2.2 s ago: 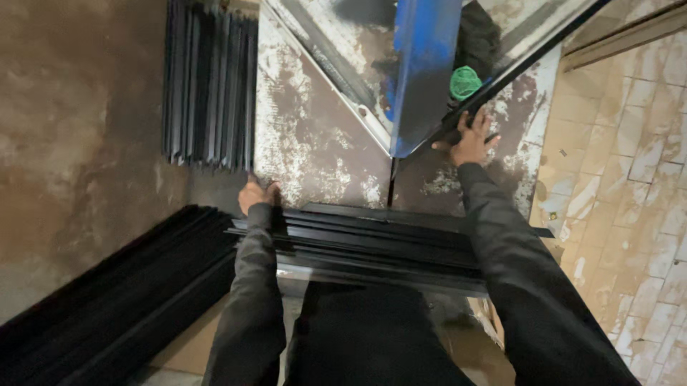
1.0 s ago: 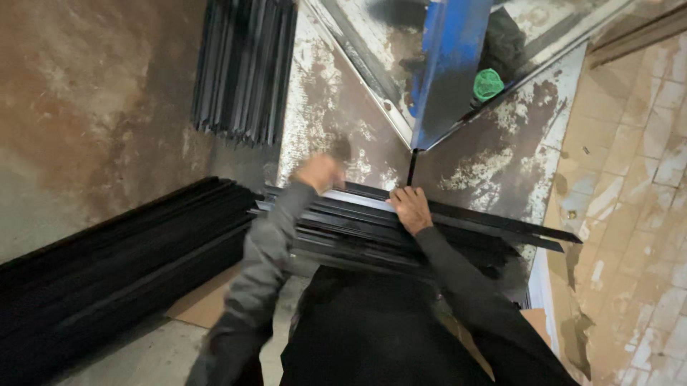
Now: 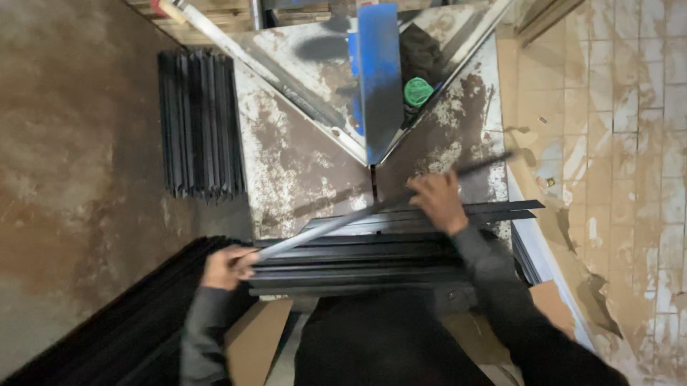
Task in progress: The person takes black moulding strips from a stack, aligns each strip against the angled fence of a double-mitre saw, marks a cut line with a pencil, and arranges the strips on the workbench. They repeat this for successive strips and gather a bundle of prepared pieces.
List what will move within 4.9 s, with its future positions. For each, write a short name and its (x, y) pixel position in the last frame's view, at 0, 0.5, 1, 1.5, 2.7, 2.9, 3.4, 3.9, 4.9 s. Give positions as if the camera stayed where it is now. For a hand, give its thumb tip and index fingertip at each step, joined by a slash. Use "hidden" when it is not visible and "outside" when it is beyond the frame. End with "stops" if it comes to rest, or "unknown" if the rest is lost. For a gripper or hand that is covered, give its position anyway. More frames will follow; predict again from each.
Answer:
black moulding strip: (381, 206) (426, 113) (434, 108) (429, 111) (446, 86) (447, 105) (450, 159) (440, 242) (431, 256)
small black moulding offcut: hidden hidden hidden hidden hidden hidden hidden (289, 192) (276, 149)
left hand: (256, 257)/(257, 253) (354, 185)/(351, 186) (364, 174)/(360, 174) (366, 170)/(361, 171) (280, 203)/(241, 194) (279, 226)/(242, 217) (336, 285)/(336, 278) (265, 232)/(257, 221) (277, 306)/(273, 296)
right hand: (410, 201)/(409, 181) (442, 70)/(466, 43) (456, 42)/(476, 17) (419, 101)/(442, 67) (391, 142)/(419, 103) (394, 167)/(420, 128) (397, 237)/(409, 205) (370, 270)/(373, 262) (377, 310)/(372, 294)

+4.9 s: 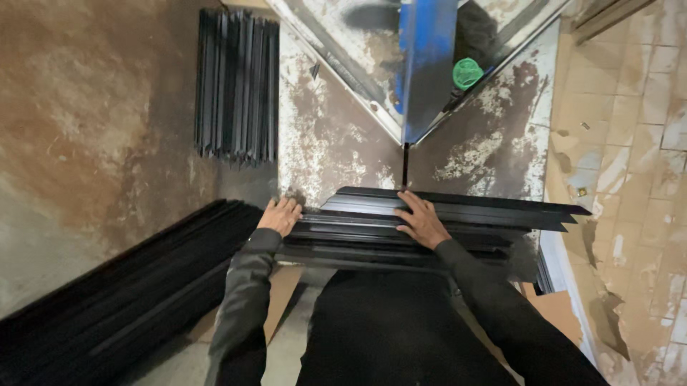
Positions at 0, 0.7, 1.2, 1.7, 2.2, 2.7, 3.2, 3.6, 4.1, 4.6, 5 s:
black moulding strip: (392, 222) (461, 129) (483, 91) (491, 91) (498, 84) (491, 86) (494, 92) (496, 126) (477, 230) (453, 243) (453, 243)
left hand: (300, 215)/(297, 206) (373, 182)/(370, 182) (395, 151)/(391, 148) (406, 146)/(402, 145) (402, 150)/(399, 147) (312, 176)/(281, 156) (312, 193)/(281, 173) (347, 244)/(341, 229) (318, 227)/(317, 232) (261, 290)/(254, 278) (258, 291)/(251, 279)
right hand: (399, 227)/(396, 212) (486, 103)/(508, 77) (501, 29)/(533, 0) (511, 25)/outside (432, 121)/(468, 82) (436, 127)/(470, 87) (437, 148)/(470, 109) (431, 202)/(458, 164) (401, 260)/(398, 250) (374, 322)/(374, 299) (385, 315)/(383, 300)

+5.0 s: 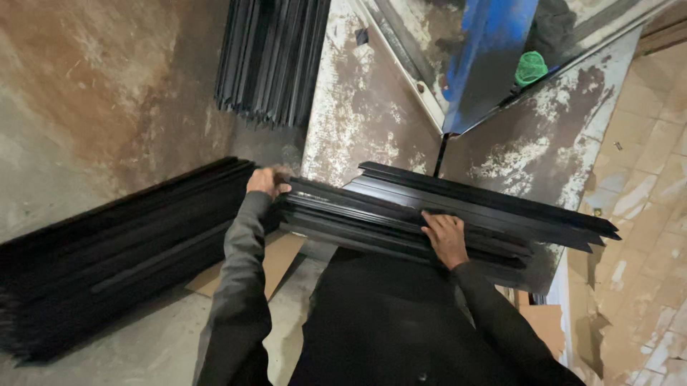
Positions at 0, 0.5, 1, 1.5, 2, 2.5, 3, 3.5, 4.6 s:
black moulding strip: (397, 212) (476, 161) (554, 71) (556, 69) (546, 75) (547, 79) (551, 73) (554, 78) (480, 229)
left hand: (289, 188)/(284, 175) (352, 180)/(350, 179) (450, 131)/(445, 130) (464, 117)/(459, 117) (464, 116)/(459, 116) (444, 115)/(436, 119) (356, 119)/(326, 113) (350, 133)/(319, 128) (314, 214)/(297, 192)
right hand: (423, 229)/(424, 213) (529, 150)/(547, 131) (606, 22)/outside outside (548, 65)/(594, 31) (504, 103)/(550, 70) (503, 102)/(551, 67) (495, 120)/(544, 82) (406, 220)/(413, 214)

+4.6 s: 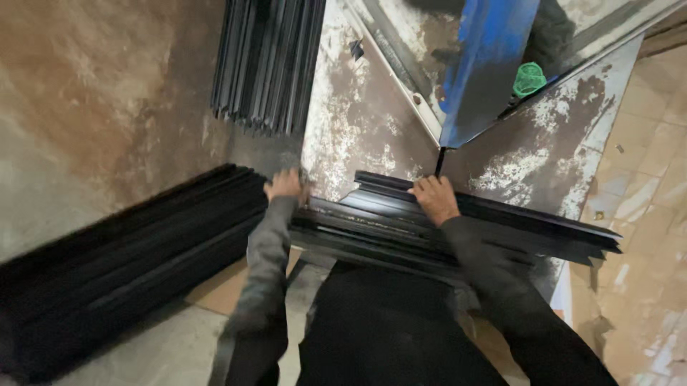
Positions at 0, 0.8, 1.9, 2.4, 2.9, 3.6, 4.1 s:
black moulding strip: hidden (539, 145) (585, 60) (576, 67) (572, 69) (583, 64) (590, 81)
left hand: (311, 188)/(292, 165) (394, 182)/(393, 182) (465, 137)/(458, 138) (463, 137)/(459, 139) (397, 130)/(392, 131) (346, 135)/(320, 132) (396, 164)/(394, 143)
right hand: (411, 191)/(417, 185) (569, 141)/(581, 125) (621, 25)/outside (571, 67)/(614, 36) (501, 123)/(549, 88) (505, 119)/(549, 83) (503, 146)/(547, 103)

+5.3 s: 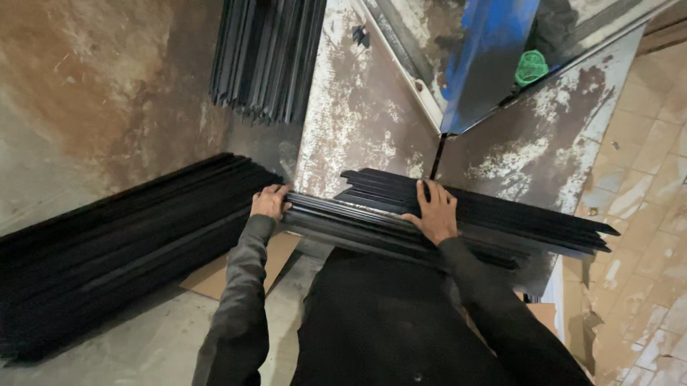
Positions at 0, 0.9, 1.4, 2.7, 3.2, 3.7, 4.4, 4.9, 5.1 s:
black moulding strip: (392, 222) (472, 173) (528, 97) (534, 103) (538, 95) (555, 97) (537, 151) (479, 248) (472, 249)
left hand: (289, 204)/(289, 188) (340, 203)/(340, 197) (409, 164)/(406, 157) (413, 155)/(405, 155) (320, 152)/(296, 144) (323, 166)/(288, 150) (416, 254)/(405, 243) (268, 186)/(260, 172) (267, 257)/(268, 230)
right hand: (405, 214)/(422, 182) (501, 173)/(518, 153) (565, 63)/(604, 39) (476, 143)/(527, 108) (477, 138)/(528, 102) (472, 160)/(524, 121) (467, 207)/(492, 183) (411, 243)/(420, 238) (404, 254)/(408, 242)

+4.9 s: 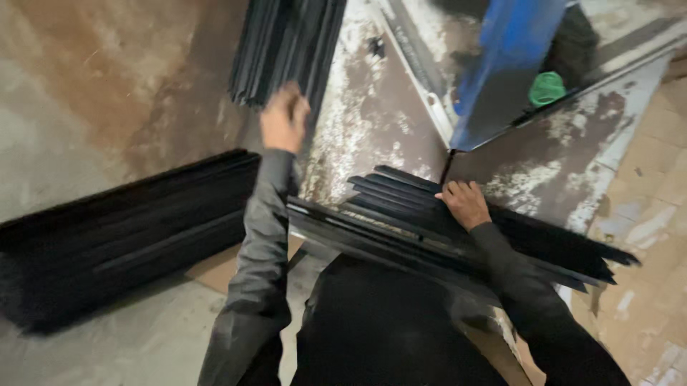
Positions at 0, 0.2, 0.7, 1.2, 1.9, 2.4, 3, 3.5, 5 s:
black moulding strip: hidden hidden (405, 240) (571, 113) (578, 91) (570, 94) (577, 93) (589, 78) (520, 221)
left hand: (304, 109)/(297, 94) (289, 204)/(292, 178) (289, 201)/(292, 202) (433, 174)/(437, 170) (455, 153)/(451, 151) (452, 153)/(448, 151) (338, 140)/(322, 128) (349, 136)/(325, 128) (317, 201)/(312, 180)
right hand: (439, 195)/(449, 191) (431, 204)/(437, 193) (441, 258)/(439, 240) (602, 91)/(645, 70) (622, 58)/(664, 37) (526, 124)/(580, 92) (504, 142)/(558, 108) (508, 126)/(563, 89) (453, 208)/(454, 197)

